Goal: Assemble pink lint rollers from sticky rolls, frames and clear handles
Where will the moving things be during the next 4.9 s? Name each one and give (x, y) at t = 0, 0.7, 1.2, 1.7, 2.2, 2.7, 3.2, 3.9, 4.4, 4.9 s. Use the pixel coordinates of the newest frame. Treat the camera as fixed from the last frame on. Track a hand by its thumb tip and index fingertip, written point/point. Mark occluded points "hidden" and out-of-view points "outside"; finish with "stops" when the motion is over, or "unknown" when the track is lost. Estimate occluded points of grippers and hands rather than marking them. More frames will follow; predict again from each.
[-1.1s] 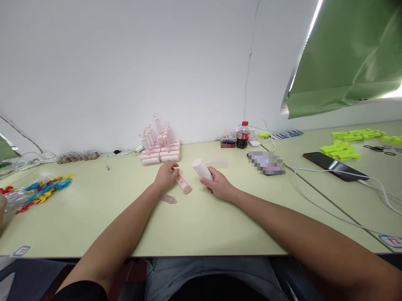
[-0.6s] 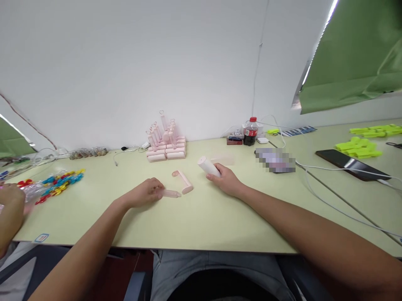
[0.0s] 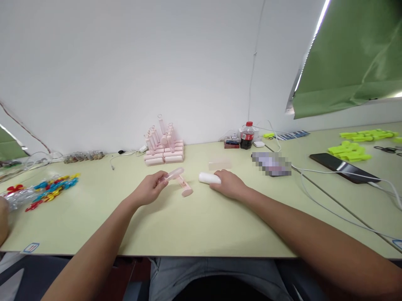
pink roller frame: (185, 186) (185, 186) (185, 186) (185, 186) (185, 186) (185, 186) (186, 186) (184, 173) (175, 172) (172, 173)
clear handle: (174, 174) (218, 173) (217, 173) (194, 164) (159, 165) (160, 169) (158, 165) hidden hidden (146, 171)
small pink hanging-loop plug: (163, 180) (204, 178) (196, 176) (177, 176) (157, 175) (139, 174) stops
left hand: (168, 180)/(168, 182) (209, 179)/(204, 184) (194, 169)/(195, 186) (151, 171)/(144, 175) (153, 176)/(148, 174) (152, 169)/(142, 174) (182, 182)/(190, 177) (178, 173)/(177, 175) (172, 173)/(171, 175) (145, 175)/(142, 174)
right hand: (211, 185)/(214, 179) (219, 163)/(216, 171) (226, 160)/(222, 166) (192, 165)/(195, 164) (159, 171)/(163, 170) (165, 171)/(167, 167) (215, 187)/(213, 177) stops

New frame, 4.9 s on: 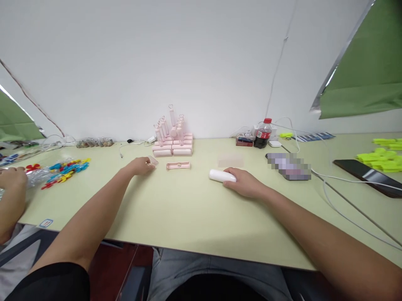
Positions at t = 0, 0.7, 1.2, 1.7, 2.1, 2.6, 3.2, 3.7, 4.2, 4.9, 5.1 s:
white sticky roll: (222, 176) (222, 176) (222, 176) (222, 176) (222, 177) (220, 177) (221, 173) (222, 179) (220, 173) (218, 169) (216, 170)
clear handle: (153, 161) (155, 157) (156, 153) (157, 152) (156, 157) stops
round pink end cap: hidden hidden hidden hidden hidden hidden (208, 170) (208, 178) (204, 177) (208, 184) (208, 184)
left hand: (151, 166)/(148, 164) (156, 158)/(150, 156) (158, 155)/(155, 146) (159, 157)/(155, 145) (180, 161)/(181, 157) (177, 164)/(177, 165) (201, 166)/(201, 158) (208, 182)/(210, 178) (206, 180)/(209, 172) (207, 170)/(205, 164) (206, 168)/(202, 164)
right hand: (226, 183)/(222, 175) (226, 183)/(223, 175) (226, 183)/(222, 176) (226, 183)/(222, 176) (226, 183)/(222, 177) (225, 185)/(221, 177) (225, 181)/(219, 171) (227, 186)/(219, 175) (225, 176)/(224, 167) (231, 166)/(224, 163) (229, 168)/(221, 165)

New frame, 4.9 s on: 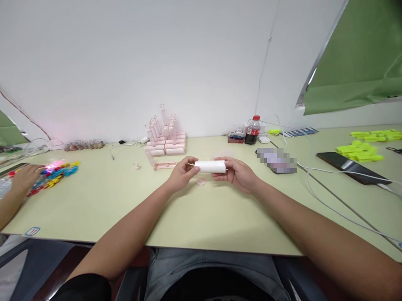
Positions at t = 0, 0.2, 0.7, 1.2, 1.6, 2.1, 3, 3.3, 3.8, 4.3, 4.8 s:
white sticky roll: (210, 166) (208, 168) (206, 169) (202, 165) (180, 148) (180, 147) (206, 156) (247, 145) (244, 152) stops
round pink end cap: (226, 167) (224, 169) (222, 171) (220, 169) hidden hidden hidden hidden (197, 163) stops
left hand: (200, 168)/(198, 162) (198, 166)/(195, 162) (198, 167)/(196, 163) (193, 161)/(191, 157) (174, 147)/(171, 146) (175, 146)/(172, 146) (198, 158)/(195, 158) (207, 167)/(205, 168) (195, 160)/(194, 158) (162, 119)/(163, 110) (166, 115)/(162, 107)
right hand: (222, 163)/(216, 160) (221, 165)/(213, 163) (220, 168)/(212, 164) (222, 166)/(216, 160) (210, 181)/(207, 179) (184, 186)/(189, 170) (211, 153)/(213, 145) (239, 143)/(246, 139) (242, 143)/(258, 134) (238, 144)/(240, 135) (232, 150)/(231, 143)

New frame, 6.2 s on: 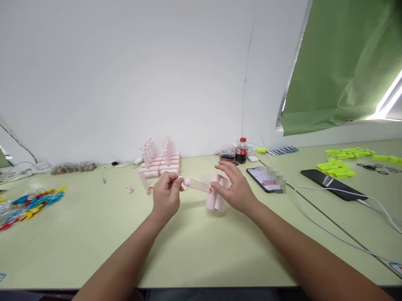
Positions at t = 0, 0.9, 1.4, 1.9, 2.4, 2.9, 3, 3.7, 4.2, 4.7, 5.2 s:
white sticky roll: (220, 194) (206, 190) (164, 170) (161, 160) (177, 167) (203, 181) (206, 185) (199, 204) (205, 204) (204, 204) (205, 198)
pink roller frame: (212, 192) (194, 192) (158, 179) (155, 172) (171, 180) (194, 189) (197, 191) (188, 202) (199, 204) (199, 204) (197, 199)
clear handle with pink loop: (196, 184) hidden hidden hidden hidden hidden hidden (173, 223) (170, 220) (167, 218) (169, 216)
translucent roller cover: (224, 198) (209, 192) (210, 191) (210, 191) (211, 189) (213, 189) (214, 189) (217, 190) stops
left hand: (180, 178)/(181, 181) (193, 199)/(198, 190) (171, 178)/(170, 172) (169, 174)/(168, 177) (181, 181)/(177, 186) (195, 193)/(191, 193) (198, 197)/(194, 195) (190, 204)/(191, 197) (198, 209)/(198, 203) (200, 208)/(198, 204) (201, 202)/(199, 199)
right hand: (213, 182)/(215, 168) (209, 182)/(207, 178) unknown

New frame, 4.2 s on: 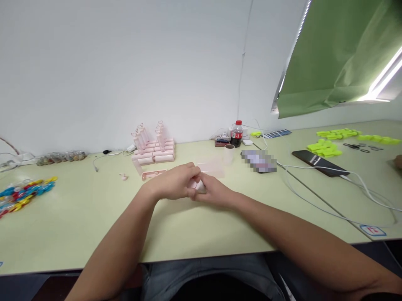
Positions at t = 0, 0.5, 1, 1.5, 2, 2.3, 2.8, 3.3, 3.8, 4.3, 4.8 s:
white sticky roll: (200, 186) (200, 186) (201, 182) (204, 179) (204, 179) (221, 162) (208, 171) (203, 179) (203, 180) (209, 168) (212, 164)
pink roller frame: (194, 185) (194, 185) (192, 181) (197, 175) (197, 174) (179, 178) (185, 195) (184, 200) stops
clear handle with pink loop: (166, 203) (163, 201) (164, 200) (161, 189) (160, 189) hidden hidden hidden hidden hidden (161, 195)
round pink end cap: hidden hidden hidden hidden hidden hidden (209, 161) (195, 173) (192, 176) (184, 168) hidden
left hand: (194, 192)/(194, 186) (195, 190)/(194, 186) (197, 185)/(195, 182) (200, 176)/(197, 171) (199, 174)/(193, 170) (178, 159)/(177, 164) (190, 178)/(185, 181) (196, 176)/(196, 172) (196, 183)/(193, 177) (193, 170)/(187, 165) (203, 176)/(198, 170)
right hand: (193, 197)/(192, 184) (197, 195)/(193, 187) (197, 191)/(192, 184) (199, 186)/(198, 180) (198, 186)/(198, 180) (213, 164)/(215, 158) (201, 176)/(203, 171) (200, 188)/(194, 179) (200, 189)/(194, 180) (202, 167)/(204, 168) (210, 157)/(210, 161)

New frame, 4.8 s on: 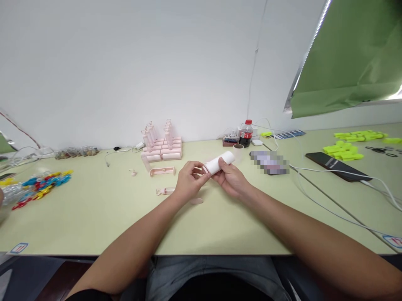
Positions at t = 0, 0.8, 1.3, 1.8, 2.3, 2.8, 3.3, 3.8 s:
round pink end cap: (206, 170) (208, 169) (207, 171) (208, 170) (207, 170) (207, 171) (204, 171) (184, 163)
left hand: (210, 175)/(205, 168) (190, 167)/(189, 158) (183, 175)/(184, 176) (188, 171)/(189, 171) (210, 175)/(209, 168) (208, 176)/(209, 168) (206, 173)/(205, 164) (183, 163)/(186, 158)

